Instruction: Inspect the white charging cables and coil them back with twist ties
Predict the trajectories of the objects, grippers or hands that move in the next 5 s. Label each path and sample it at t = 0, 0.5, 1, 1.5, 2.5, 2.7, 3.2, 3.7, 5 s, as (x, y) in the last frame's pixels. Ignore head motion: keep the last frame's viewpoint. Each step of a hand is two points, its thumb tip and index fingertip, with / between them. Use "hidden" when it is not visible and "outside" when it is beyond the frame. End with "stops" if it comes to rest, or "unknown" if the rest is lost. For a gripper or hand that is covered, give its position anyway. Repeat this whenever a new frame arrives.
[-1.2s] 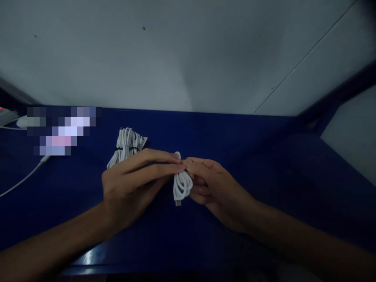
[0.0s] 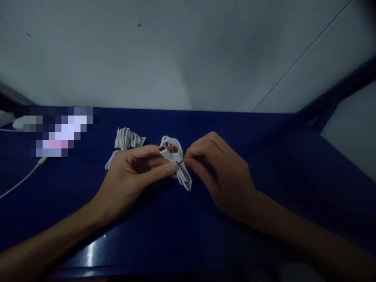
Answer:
coiled white charging cable with black twist tie: (176, 161) (177, 164) (175, 168) (174, 166) (176, 166) (177, 172) (169, 164) (172, 163) (176, 169)
left hand: (182, 170)/(180, 156) (184, 175)/(183, 158) (180, 180)/(180, 167) (182, 177)/(179, 163) (189, 181)/(183, 164) (183, 181)/(183, 169) (177, 174)/(176, 158) (183, 173)/(176, 158) (178, 171)/(177, 162)
right hand: (188, 157)/(187, 167) (187, 160)/(189, 171) (183, 165)/(187, 176) (183, 160)/(188, 174) (186, 168)/(192, 181) (183, 168)/(192, 181) (187, 164)/(188, 158) (190, 161)/(186, 165) (186, 169)/(180, 166)

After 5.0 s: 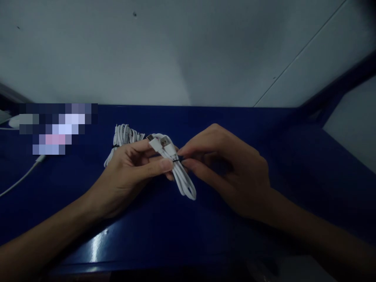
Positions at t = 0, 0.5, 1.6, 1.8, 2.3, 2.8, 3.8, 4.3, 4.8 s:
coiled white charging cable with black twist tie: (174, 164) (175, 166) (172, 157) (172, 156) (167, 160) (170, 161) (168, 157) (169, 157) (174, 162)
left hand: (177, 167)/(176, 157) (179, 166)/(179, 162) (182, 169)/(177, 150) (180, 168)/(174, 147) (176, 168)/(177, 155) (179, 170)/(178, 158) (173, 162)/(176, 147) (177, 168)/(176, 150) (184, 173)/(179, 151)
right hand: (184, 164)/(179, 161) (186, 165)/(179, 160) (185, 158)/(181, 157) (191, 157)/(184, 151) (183, 164)/(178, 157) (177, 169)/(176, 168) (189, 153)/(180, 149) (178, 160)/(174, 153) (176, 172)/(180, 166)

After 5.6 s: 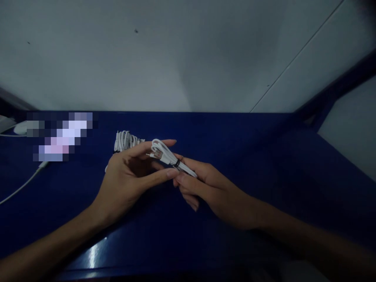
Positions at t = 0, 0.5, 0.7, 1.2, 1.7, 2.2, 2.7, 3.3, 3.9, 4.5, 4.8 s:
coiled white charging cable with black twist tie: (173, 160) (172, 163) (173, 163) (173, 162) (174, 166) (174, 178) (180, 177) (179, 178) (180, 180) (177, 173) (177, 173)
left hand: (181, 174)/(178, 144) (180, 171)/(176, 141) (181, 171)/(177, 142) (180, 171)/(176, 140) (179, 172)/(173, 136) (181, 185)/(184, 174) (180, 181)/(186, 174) (179, 181)/(184, 175) (179, 185)/(187, 181) (180, 181)/(184, 171) (179, 181)/(184, 172)
right hand: (171, 174)/(171, 187) (169, 177)/(176, 192) (169, 176)/(177, 194) (168, 176)/(176, 192) (174, 169)/(184, 194) (178, 181)/(188, 204) (194, 185)/(193, 199) (190, 183)/(198, 199) (189, 186)/(196, 199) (189, 172)/(204, 189) (188, 173)/(203, 190)

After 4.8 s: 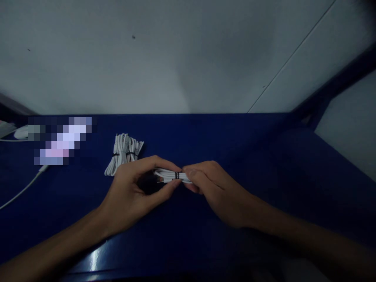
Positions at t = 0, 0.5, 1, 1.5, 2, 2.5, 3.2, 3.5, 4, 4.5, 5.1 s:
coiled white charging cable with black twist tie: (176, 175) (176, 179) (177, 180) (178, 179) (176, 181) (180, 180) (173, 175) (173, 174) (175, 171) (182, 168) (182, 165)
left hand: (178, 183)/(182, 174) (179, 186)/(184, 177) (177, 187)/(184, 176) (178, 186)/(183, 175) (177, 185)/(181, 179) (180, 188)/(187, 174) (180, 185)/(180, 172) (182, 182)/(181, 170) (179, 182)/(179, 164) (176, 171)/(185, 159) (175, 170)/(183, 156)
right hand: (187, 175)/(201, 191) (186, 181)/(201, 201) (182, 182)/(198, 201) (182, 177)/(196, 199) (184, 190)/(194, 203) (190, 185)/(199, 198) (180, 161)/(193, 189) (180, 161)/(195, 188) (184, 157)/(197, 184) (189, 151)/(204, 181) (187, 152)/(197, 180)

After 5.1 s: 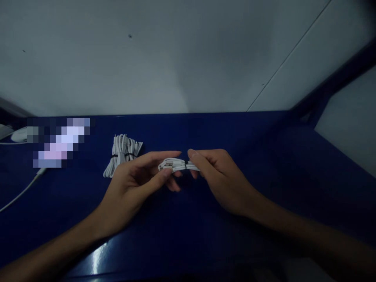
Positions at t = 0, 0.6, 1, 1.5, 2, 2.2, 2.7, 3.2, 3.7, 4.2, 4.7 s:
coiled white charging cable with black twist tie: (182, 165) (181, 165) (174, 162) (172, 172) (169, 169) (169, 170) (179, 172) (178, 172) (175, 176) (171, 177) (202, 148)
left hand: (175, 171)/(183, 155) (178, 173)/(183, 159) (172, 165)/(177, 144) (177, 181)/(180, 168) (177, 177)/(179, 166) (177, 179)/(178, 167) (179, 173)/(182, 157) (175, 167)/(183, 148) (177, 171)/(181, 153) (172, 169)/(174, 145) (171, 169)/(173, 146)
right hand: (187, 151)/(198, 180) (184, 149)/(204, 180) (183, 153)/(184, 182) (182, 159)/(191, 185) (178, 161)/(185, 182) (178, 163)/(186, 183) (181, 170)/(176, 190) (174, 161)/(174, 195) (174, 161)/(171, 197) (171, 165)/(167, 194) (194, 143)/(202, 156)

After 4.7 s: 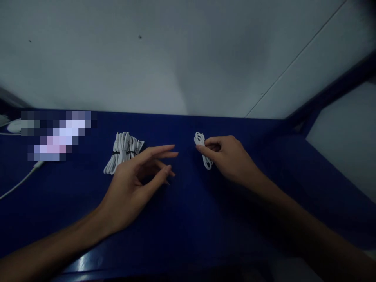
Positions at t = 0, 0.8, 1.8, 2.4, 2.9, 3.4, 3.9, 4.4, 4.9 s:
coiled white charging cable with black twist tie: (203, 150) (206, 152) (211, 156) stops
coiled white charging cable: (123, 149) (123, 149) (126, 156) (130, 152) (186, 157) (179, 162) (181, 177) (188, 168) (187, 166)
left hand: (173, 168)/(176, 146) (162, 158)/(164, 148) (133, 149)/(119, 157) (137, 149)/(124, 157) (190, 160)/(193, 160) (185, 167)/(188, 159) (189, 197)/(182, 179) (196, 192)/(194, 189) (183, 167)/(204, 175)
right hand: (195, 145)/(202, 158) (200, 145)/(206, 137) (206, 145)/(211, 137) (208, 148)/(210, 141) (204, 153)/(208, 145) (200, 153)/(205, 146) (176, 168)/(173, 166) (186, 152)/(181, 149) (196, 155)/(182, 147)

